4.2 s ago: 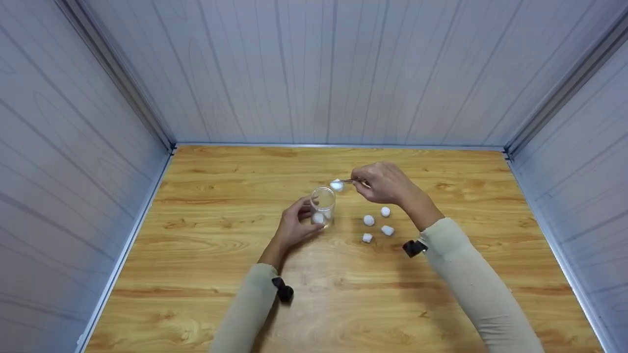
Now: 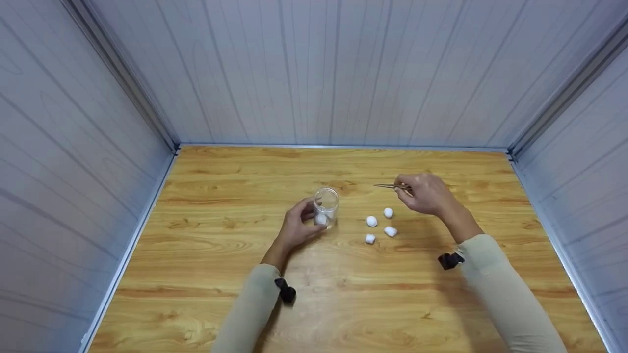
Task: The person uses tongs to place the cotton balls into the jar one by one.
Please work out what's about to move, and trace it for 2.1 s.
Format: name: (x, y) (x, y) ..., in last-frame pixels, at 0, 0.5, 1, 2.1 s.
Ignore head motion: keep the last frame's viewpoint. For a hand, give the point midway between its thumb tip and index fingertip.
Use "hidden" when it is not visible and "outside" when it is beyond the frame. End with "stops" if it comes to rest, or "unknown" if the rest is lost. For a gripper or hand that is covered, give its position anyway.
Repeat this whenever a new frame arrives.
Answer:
small metal tongs: (392, 186) (402, 187) (404, 195) (401, 208)
right hand: (393, 188) (404, 188) (405, 196) (402, 209)

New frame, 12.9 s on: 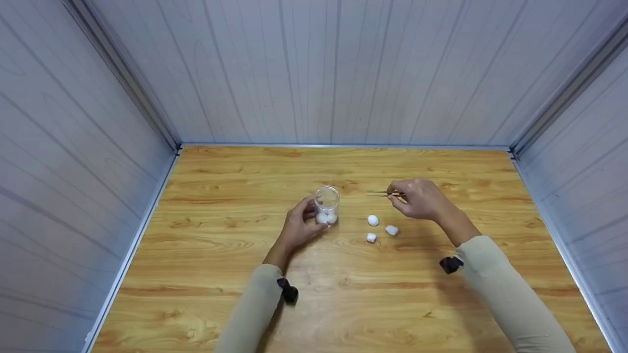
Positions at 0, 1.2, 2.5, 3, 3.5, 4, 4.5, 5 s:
small metal tongs: (385, 194) (385, 213) (384, 216) (384, 217) (384, 214) (386, 205) (387, 197) (387, 194)
white cotton ball: (373, 220) (373, 220) (373, 221) (373, 220) (371, 219) (373, 211) (373, 202) (373, 198)
right hand: (386, 196) (387, 213) (384, 217) (386, 217) (385, 214) (387, 206) (388, 198) (389, 196)

